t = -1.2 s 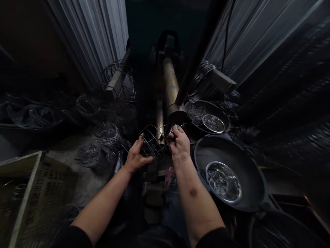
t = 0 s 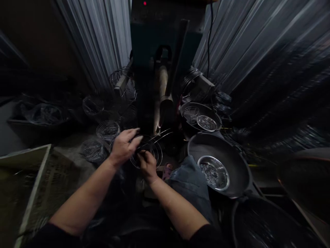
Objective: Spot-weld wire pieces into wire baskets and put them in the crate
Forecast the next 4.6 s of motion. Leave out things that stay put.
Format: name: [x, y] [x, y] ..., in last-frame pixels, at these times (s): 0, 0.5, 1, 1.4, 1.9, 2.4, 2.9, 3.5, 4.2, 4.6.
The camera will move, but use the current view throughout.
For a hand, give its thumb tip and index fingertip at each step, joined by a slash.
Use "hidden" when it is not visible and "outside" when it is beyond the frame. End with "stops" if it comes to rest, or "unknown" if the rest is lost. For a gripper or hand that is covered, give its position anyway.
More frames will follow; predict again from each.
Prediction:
round wire basket with hoop handle: [147, 150] [155, 172] [154, 187] [160, 188] [161, 181] [162, 181] [164, 180] [162, 178] [160, 177] [152, 175]
left hand: [141, 138]/[139, 130] [153, 154]/[152, 154] [154, 148]/[156, 142] [155, 136]/[154, 137] [155, 130]/[156, 130] [154, 129]/[156, 129] [156, 130]/[156, 131] [148, 132]/[149, 130] [149, 131]/[149, 129] [128, 174]/[136, 180]
right hand: [141, 154]/[139, 153] [142, 174]/[140, 168] [167, 146]/[164, 144] [165, 136]/[164, 137] [165, 130]/[164, 131] [165, 130]/[163, 131] [163, 130]/[164, 130] [169, 131]/[171, 131] [170, 131]/[173, 132] [176, 146]/[178, 147]

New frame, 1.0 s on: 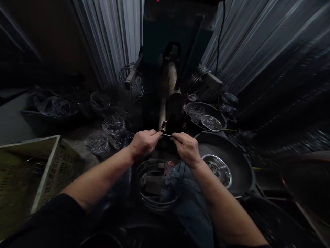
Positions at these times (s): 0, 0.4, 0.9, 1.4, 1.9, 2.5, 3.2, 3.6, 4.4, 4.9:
round wire basket with hoop handle: [159, 176] [163, 178] [165, 173] [166, 173] [168, 172] [166, 169] [164, 168] [157, 167] [149, 162] [152, 154]
left hand: [160, 140]/[162, 134] [161, 130]/[160, 131] [161, 124]/[161, 125] [160, 123]/[161, 124] [161, 124]/[161, 125] [154, 125]/[155, 123] [155, 124]/[155, 123] [133, 165]/[140, 171] [137, 154]/[132, 161] [143, 149]/[143, 149]
right hand: [172, 139]/[169, 137] [170, 131]/[169, 132] [170, 125]/[169, 126] [170, 125]/[168, 126] [169, 124]/[169, 125] [175, 125]/[177, 126] [176, 125]/[178, 127] [181, 139]/[182, 141] [211, 170]/[215, 174] [209, 180]/[210, 184]

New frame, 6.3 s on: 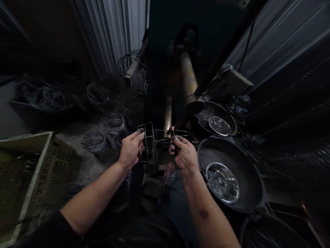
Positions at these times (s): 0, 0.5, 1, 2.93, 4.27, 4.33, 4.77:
round wire basket with hoop handle: [152, 143] [152, 142] [151, 141] [145, 178] [147, 146] [147, 146] [148, 143]
short metal pin: hidden hidden hidden [220, 183] [175, 138] [175, 137] [175, 133]
left hand: [146, 133]/[146, 132] [146, 131]/[147, 132] [145, 128]/[144, 131] [141, 170]/[140, 166] [146, 141]/[144, 140] [145, 140]/[144, 140] [147, 135]/[146, 137]
right hand: [174, 136]/[175, 139] [177, 135]/[178, 137] [176, 132]/[174, 133] [220, 183]/[221, 181] [175, 141]/[177, 142] [175, 140]/[177, 141] [176, 136]/[177, 137]

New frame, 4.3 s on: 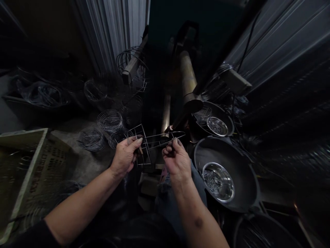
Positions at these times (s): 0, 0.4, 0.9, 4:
round wire basket with hoop handle: [144, 145] [146, 142] [143, 140] [86, 178]
short metal pin: [173, 136] [173, 133] [174, 129] hidden
left hand: [143, 139]/[141, 138] [144, 134]/[144, 136] [142, 128]/[141, 134] [55, 178]/[62, 170]
right hand: [172, 139]/[174, 141] [174, 136]/[174, 137] [177, 130]/[177, 130] [151, 181]/[159, 157]

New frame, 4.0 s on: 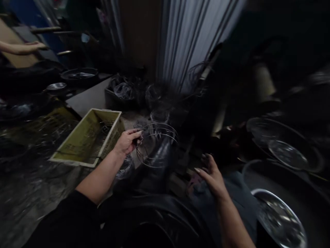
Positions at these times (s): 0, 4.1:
left hand: [142, 134]/[141, 133] [209, 162]/[202, 141]
right hand: [197, 169]/[206, 155] outside

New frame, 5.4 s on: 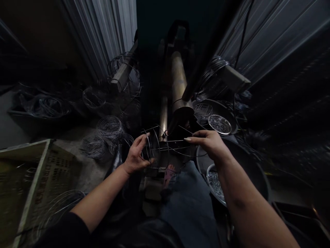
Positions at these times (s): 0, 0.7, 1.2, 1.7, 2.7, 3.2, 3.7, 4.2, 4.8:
round wire basket frame: [154, 148] [157, 141] [159, 143] [155, 142] [156, 139] [158, 138] [159, 141] [146, 187] [144, 190]
curved handle wires: [179, 138] [180, 132] [180, 132] [185, 140] [178, 137] [179, 136] [179, 138] [166, 187] [169, 195]
left hand: [154, 157]/[149, 134] [156, 153]/[153, 131] [158, 153]/[154, 132] [155, 153]/[150, 132] [156, 149]/[148, 125] [158, 148]/[151, 125] [158, 151]/[151, 126] [135, 181]/[131, 162] [140, 205]/[142, 180]
right hand: [185, 139]/[190, 140] [186, 134]/[190, 134] [186, 132]/[191, 134] [202, 143]/[202, 143] [181, 138]/[183, 140] [181, 134]/[183, 134] [182, 134]/[183, 133] [151, 202]/[151, 195] [158, 161]/[160, 160]

